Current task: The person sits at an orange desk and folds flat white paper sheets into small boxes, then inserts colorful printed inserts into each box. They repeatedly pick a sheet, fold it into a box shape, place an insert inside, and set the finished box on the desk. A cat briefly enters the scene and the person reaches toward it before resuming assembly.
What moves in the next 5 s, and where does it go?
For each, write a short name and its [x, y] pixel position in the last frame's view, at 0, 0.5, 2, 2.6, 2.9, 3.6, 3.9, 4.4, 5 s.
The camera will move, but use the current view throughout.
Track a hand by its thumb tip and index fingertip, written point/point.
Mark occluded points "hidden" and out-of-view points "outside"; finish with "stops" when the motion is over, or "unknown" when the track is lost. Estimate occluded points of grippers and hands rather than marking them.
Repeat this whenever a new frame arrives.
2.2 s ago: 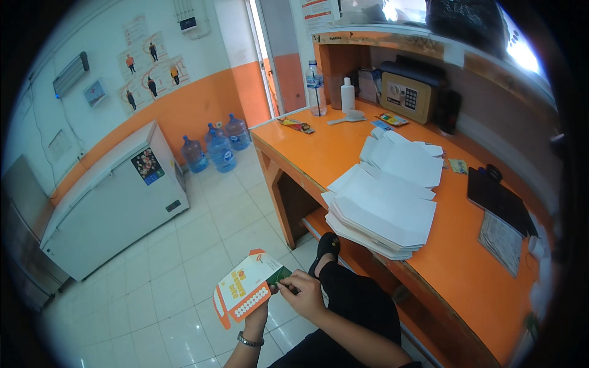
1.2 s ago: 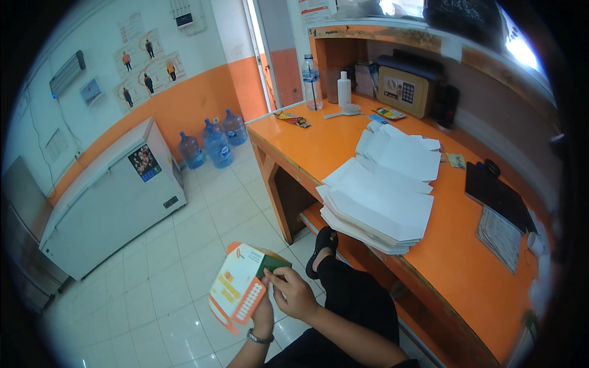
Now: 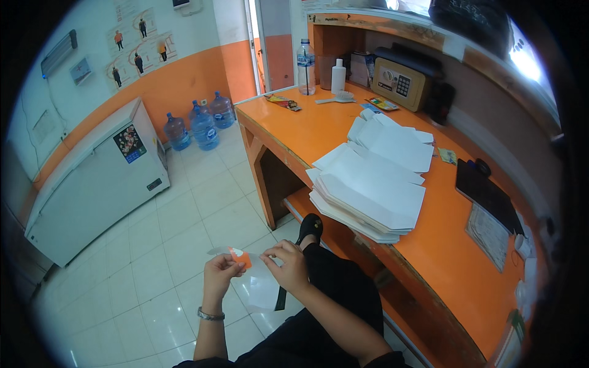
printed cardboard food box: [256, 278] [256, 282] hidden [258, 274] [259, 276] [256, 265] [247, 257] [253, 249] [266, 251]
left hand: [240, 261]/[241, 257] [256, 262]/[257, 259] [239, 253]/[239, 252] [259, 262]/[258, 256] [260, 264]/[258, 253] [261, 269]/[259, 257] [249, 265]/[251, 255] [206, 251]/[221, 239] [240, 257]/[240, 261]
right hand: [263, 257]/[266, 255] [263, 258]/[266, 255] [250, 256]/[258, 256] [267, 259]/[275, 263] [264, 261]/[273, 265] [262, 267]/[269, 268] [258, 268]/[255, 258] [272, 247]/[272, 236] [262, 267]/[263, 265]

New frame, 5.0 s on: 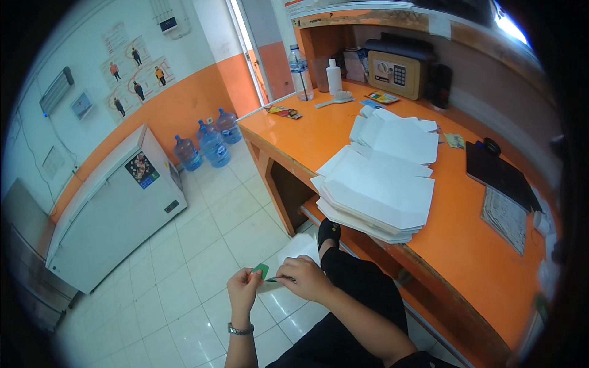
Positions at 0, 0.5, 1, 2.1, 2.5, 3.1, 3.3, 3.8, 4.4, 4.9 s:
printed cardboard food box: [283, 262] [284, 254] [292, 259] [287, 287] [279, 288] [276, 301] [283, 302] [280, 255] [285, 292] [284, 294]
left hand: [259, 270]/[260, 274] [262, 282]/[266, 280] [269, 286]/[272, 286] [273, 280]/[275, 272] [274, 284]/[275, 284] [275, 293]/[278, 293] [281, 296]/[279, 294] [276, 280]/[273, 276] [257, 274]/[263, 267] [261, 273]/[262, 270]
right hand: [280, 278]/[282, 276] [279, 280]/[280, 281] [280, 285]/[282, 284] [290, 284]/[284, 281] [287, 282]/[287, 281] [283, 291]/[283, 291] [286, 286]/[282, 286] [291, 261]/[293, 242] [285, 274]/[278, 269] [284, 269]/[283, 263]

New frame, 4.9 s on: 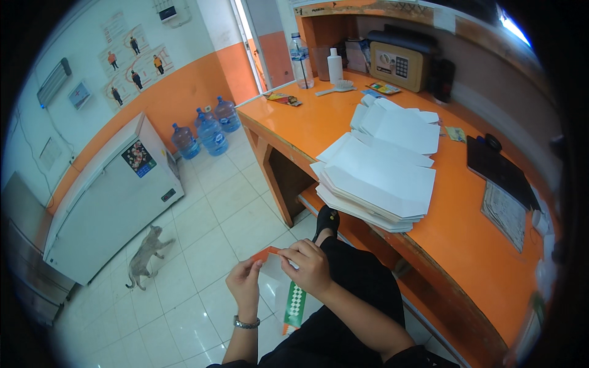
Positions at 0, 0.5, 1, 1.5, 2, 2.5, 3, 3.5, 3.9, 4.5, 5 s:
printed cardboard food box: [281, 283] [281, 282] [269, 241] [267, 275] [256, 304] [340, 312] [345, 325] [370, 334] [376, 348] [338, 315] [364, 330]
left hand: [258, 261]/[259, 258] [272, 263]/[270, 255] [252, 259]/[260, 253] [253, 263]/[261, 269] [217, 263]/[229, 241] [275, 299]/[299, 253] [294, 305]/[301, 275] outside outside [306, 318]/[318, 291] outside/[340, 319]
right hand: [282, 257]/[281, 251] [279, 257]/[280, 255] [267, 277]/[261, 263] [274, 288]/[268, 256] [314, 354]/[310, 321] [393, 328]/[381, 304] [366, 352]/[406, 287] [373, 312]/[404, 288] [375, 347]/[396, 292] [347, 339]/[385, 291] [346, 330]/[380, 294]

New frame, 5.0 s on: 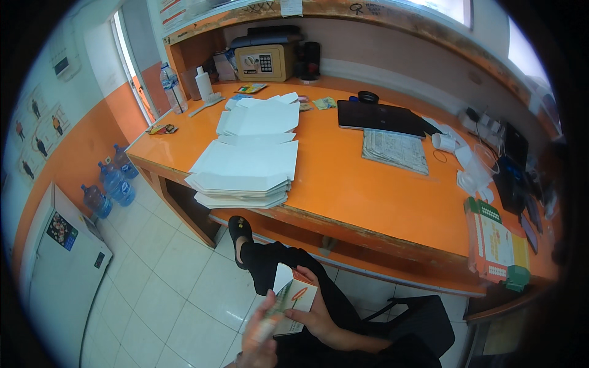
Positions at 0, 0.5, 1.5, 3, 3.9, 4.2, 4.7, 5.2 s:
printed cardboard food box: [287, 302] [308, 309] [421, 186] stops
printed cardboard food box: [255, 142] [255, 142] [255, 142] [256, 140] [234, 132] [233, 145] [201, 108] [193, 294]
left hand: [279, 350]/[257, 300] [303, 342]/[319, 319] outside outside outside [222, 286]/[218, 254] [234, 233]/[219, 202] [177, 311]/[171, 315]
right hand: [283, 311]/[299, 268] [304, 292]/[316, 266] [414, 231]/[430, 203] [272, 169]/[270, 166] [269, 152]/[261, 143] [260, 171]/[262, 163] [268, 198]/[256, 192] [214, 253]/[211, 229]

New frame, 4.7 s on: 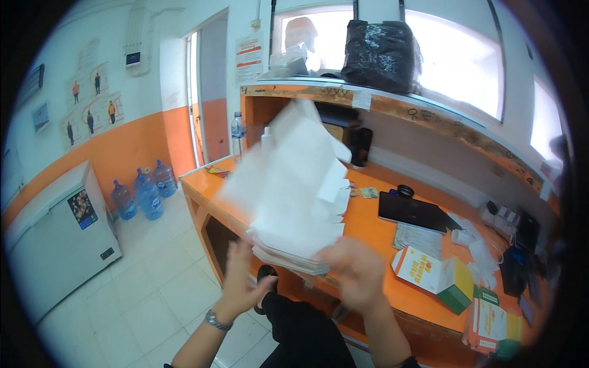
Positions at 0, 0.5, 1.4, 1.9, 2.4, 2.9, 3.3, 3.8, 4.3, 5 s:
printed cardboard food box: [290, 184] [218, 325] [227, 295] [234, 308] [235, 296] [240, 309] [230, 322] [229, 328] [230, 331] [237, 347]
left hand: [277, 286]/[273, 258] [197, 334]/[189, 336] [222, 316]/[222, 315] [244, 318]/[242, 315] [238, 316]/[236, 310] [201, 313]/[210, 311] [217, 318]/[212, 316] [226, 326]/[223, 324] [230, 333]/[229, 327] [229, 340]/[228, 327]
right hand: [329, 268]/[322, 261] [249, 297]/[253, 277] [251, 314]/[244, 306] [249, 314]/[250, 310] [245, 321]/[241, 313] [263, 295]/[263, 280] [247, 323]/[243, 319] [241, 329]/[245, 329] [243, 329]/[246, 330] [240, 340]/[235, 336]

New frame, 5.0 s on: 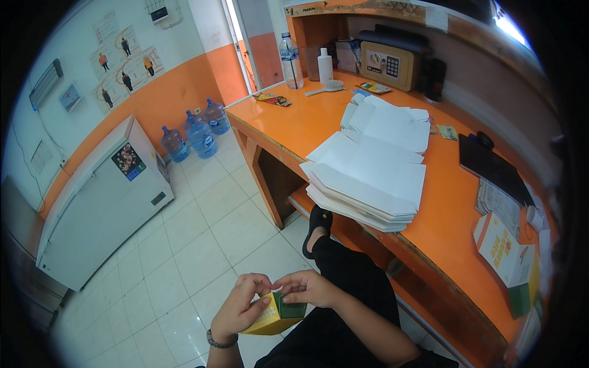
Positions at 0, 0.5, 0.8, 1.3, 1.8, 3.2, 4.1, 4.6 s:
printed cardboard food box: [274, 312] [275, 308] [238, 242] [243, 280] [253, 280] [234, 272] [269, 275] [269, 287]
left hand: [268, 300]/[268, 286] [268, 300]/[258, 303] [235, 280]/[231, 283] [268, 281]/[266, 276] [262, 278]/[264, 277] [276, 277]/[268, 266] [256, 272]/[263, 270] [259, 276]/[256, 268]
right hand: [280, 300]/[276, 294] [282, 294]/[285, 294] [290, 269]/[291, 262] [289, 284]/[277, 265] [288, 282]/[288, 275] [278, 294]/[275, 275] [291, 274]/[291, 272] [284, 278]/[283, 274]

